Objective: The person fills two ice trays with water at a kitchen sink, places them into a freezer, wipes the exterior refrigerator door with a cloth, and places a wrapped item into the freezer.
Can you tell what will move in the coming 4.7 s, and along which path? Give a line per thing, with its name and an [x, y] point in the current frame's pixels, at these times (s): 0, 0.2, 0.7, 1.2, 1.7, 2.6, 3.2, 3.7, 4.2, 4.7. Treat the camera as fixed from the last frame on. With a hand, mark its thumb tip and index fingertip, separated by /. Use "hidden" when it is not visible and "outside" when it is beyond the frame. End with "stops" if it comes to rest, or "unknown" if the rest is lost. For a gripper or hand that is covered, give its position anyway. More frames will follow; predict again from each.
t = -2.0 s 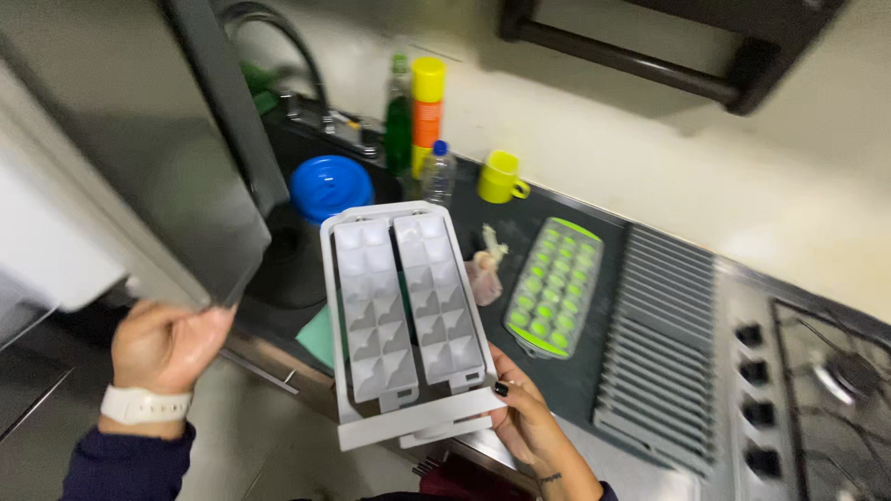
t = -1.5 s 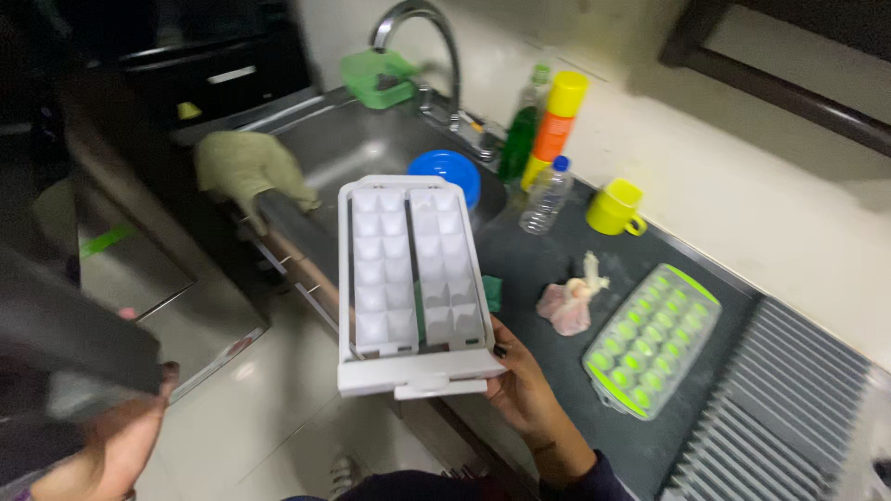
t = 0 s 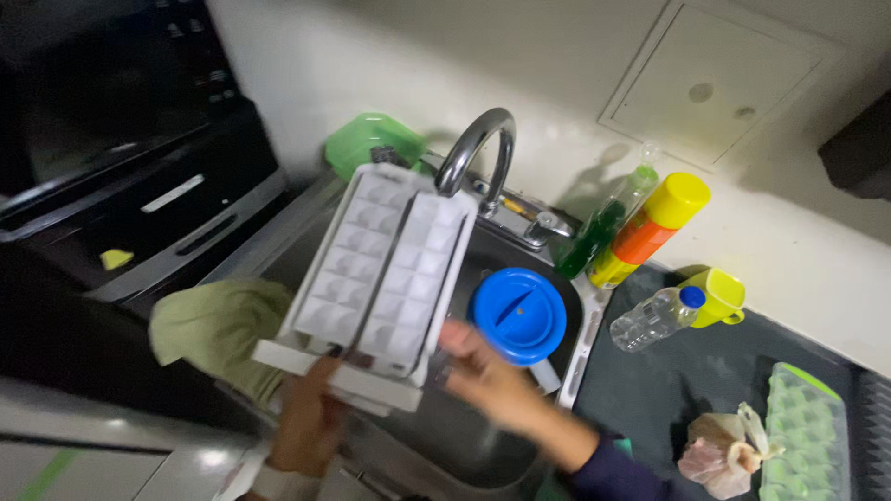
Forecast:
white double ice tray in frame: [379, 276] [384, 292] [416, 289] [428, 285] [419, 295] [374, 291] [411, 288] [442, 279] [475, 271] [480, 274]
left hand: [343, 359]/[345, 349] [337, 343]/[330, 332] [355, 310]/[342, 308] [360, 286]/[355, 295] [358, 290]/[351, 301] [304, 298]/[309, 302] [348, 289]/[349, 300] [368, 257]/[371, 263] [411, 234]/[409, 243] [417, 234]/[416, 247]
right hand: [451, 368]/[445, 323] [549, 241]/[537, 225] [550, 222]/[551, 224] [541, 227]/[548, 233] [548, 223]/[552, 230] [496, 209]/[493, 197] [456, 221]/[446, 202] [538, 259]/[533, 265] [567, 272]/[564, 270] [570, 281]/[568, 282]

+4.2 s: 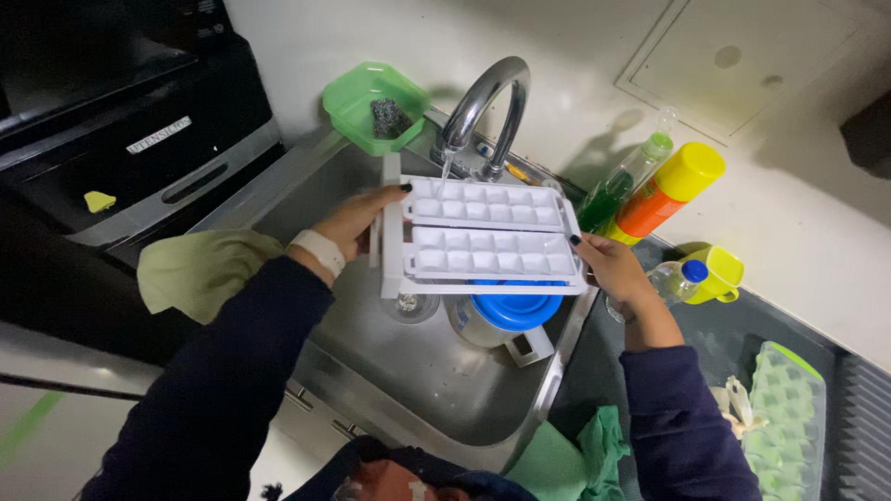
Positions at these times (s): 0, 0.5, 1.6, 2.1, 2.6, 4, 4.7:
white double ice tray in frame: [480, 234] [485, 238] [482, 236] [468, 231] [463, 230] [441, 225] [421, 229]
left hand: [419, 190]/[415, 200] [424, 191]/[421, 205] [421, 189]/[416, 204] [402, 177]/[399, 200] [396, 179]/[394, 199] [378, 173]/[365, 193] [360, 184]/[341, 191]
right hand: [572, 241]/[568, 239] [575, 250]/[571, 251] [571, 248]/[570, 246] [558, 242]/[555, 240] [551, 240]/[547, 235] [532, 231]/[530, 227] [515, 232]/[512, 225]

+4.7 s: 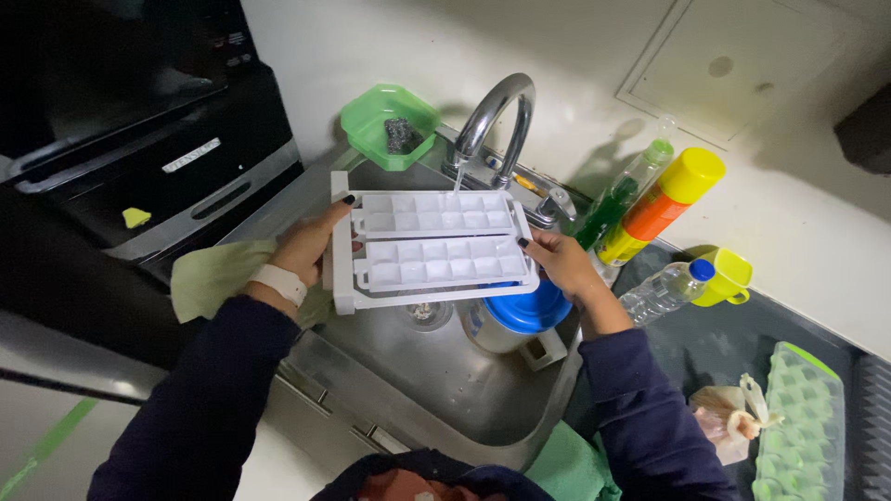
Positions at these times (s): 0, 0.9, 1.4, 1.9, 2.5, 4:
white double ice tray in frame: [432, 241] [414, 243] [411, 248] [399, 253] [390, 261] [392, 226]
left hand: [374, 198]/[356, 206] [336, 203]/[337, 231] [338, 222]/[341, 235] [321, 241]/[320, 247] [313, 250]/[313, 255] [318, 213]/[316, 223]
right hand: [522, 242]/[520, 236] [503, 240]/[502, 233] [502, 242]/[500, 232] [488, 246]/[487, 237] [480, 251]/[479, 241] [479, 211]/[477, 199]

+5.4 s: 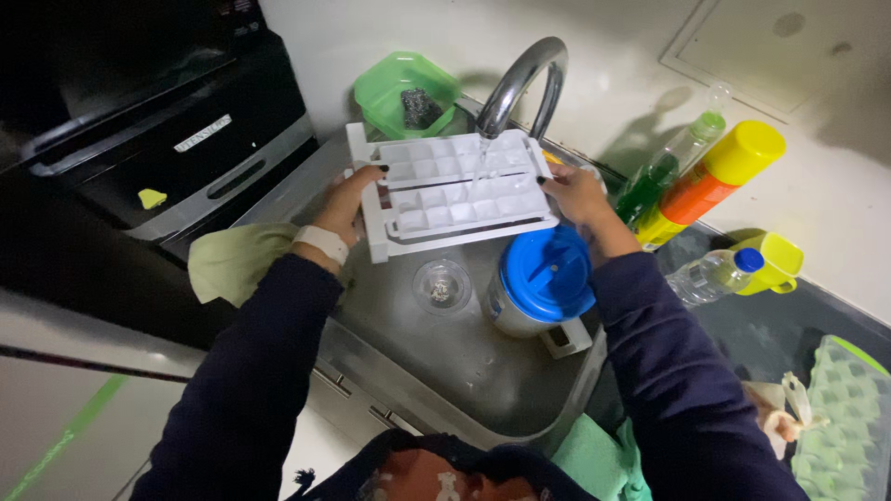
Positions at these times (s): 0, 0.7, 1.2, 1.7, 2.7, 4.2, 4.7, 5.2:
white double ice tray in frame: [457, 189] [469, 186] [493, 185] [519, 185] [519, 185] [512, 187] [501, 187] [466, 216]
left hand: [389, 170]/[383, 176] [401, 164]/[394, 170] [426, 163]/[421, 166] [454, 151]/[451, 154] [454, 155]/[449, 157] [448, 157]/[444, 162] [437, 167]/[433, 168] [394, 205]/[389, 208]
right hand: [544, 180]/[544, 167] [551, 180]/[553, 165] [577, 198]/[584, 181] [595, 201]/[610, 185] [592, 203]/[608, 186] [586, 204]/[602, 185] [576, 201]/[592, 180] [567, 211]/[566, 197]

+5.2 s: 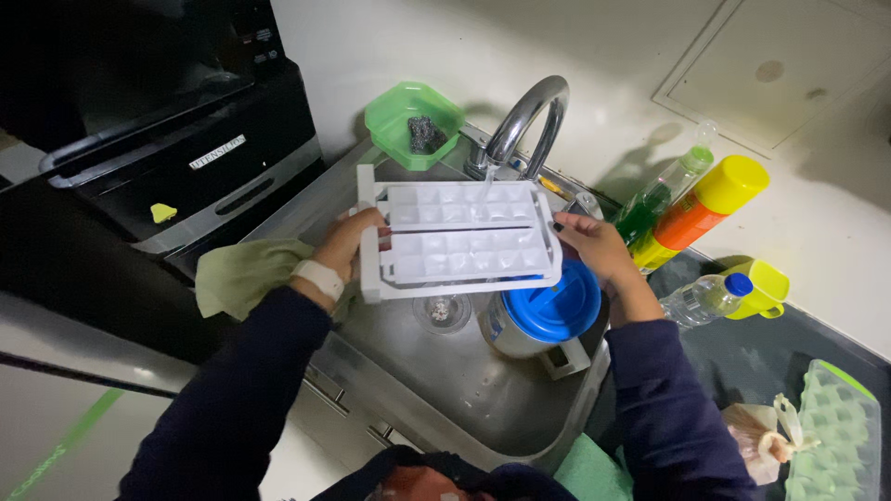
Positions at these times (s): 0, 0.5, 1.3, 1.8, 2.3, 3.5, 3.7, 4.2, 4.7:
white double ice tray in frame: [459, 234] [442, 260] [464, 288] [494, 312] [498, 327] [499, 352] [502, 363] [521, 398] [482, 490]
left hand: [390, 221]/[386, 224] [377, 251]/[371, 260] [388, 278]/[388, 285] [419, 293]/[416, 298] [423, 311]/[419, 312] [421, 338]/[420, 338] [421, 348]/[420, 351] [437, 426]/[431, 420] outside
right hand: [555, 231]/[554, 218] [593, 212]/[591, 214] [592, 276]/[580, 265] [598, 348]/[603, 315] [605, 359]/[608, 326] [618, 377]/[618, 343] [623, 382]/[621, 347] [660, 392]/[641, 363] [621, 413]/[594, 381]

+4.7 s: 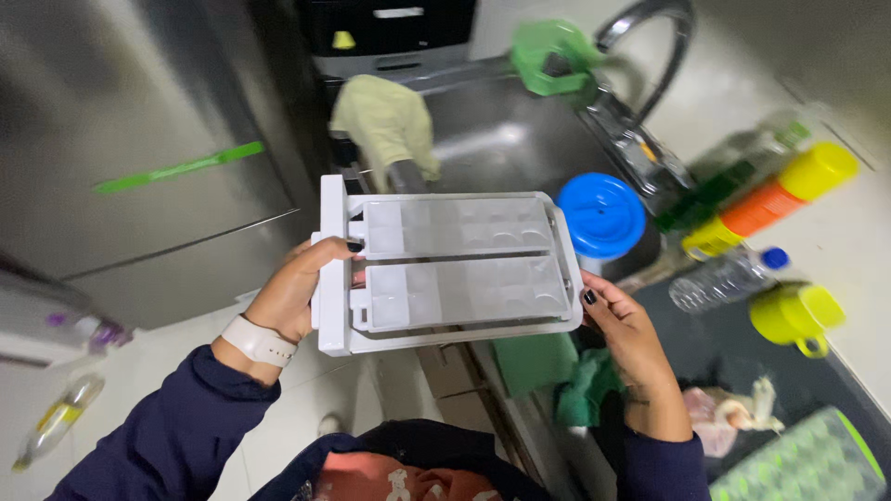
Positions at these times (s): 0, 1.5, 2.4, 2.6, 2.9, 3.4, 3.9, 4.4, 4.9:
white double ice tray in frame: [448, 264] outside outside outside outside outside outside outside outside
stainless steel freezer door: hidden hidden outside outside outside outside outside [206, 29] [429, 8]
left hand: [360, 252]/[358, 252] outside outside outside outside outside outside outside outside
right hand: [586, 295]/[579, 273] [91, 303]/[101, 279] outside outside outside outside outside unknown

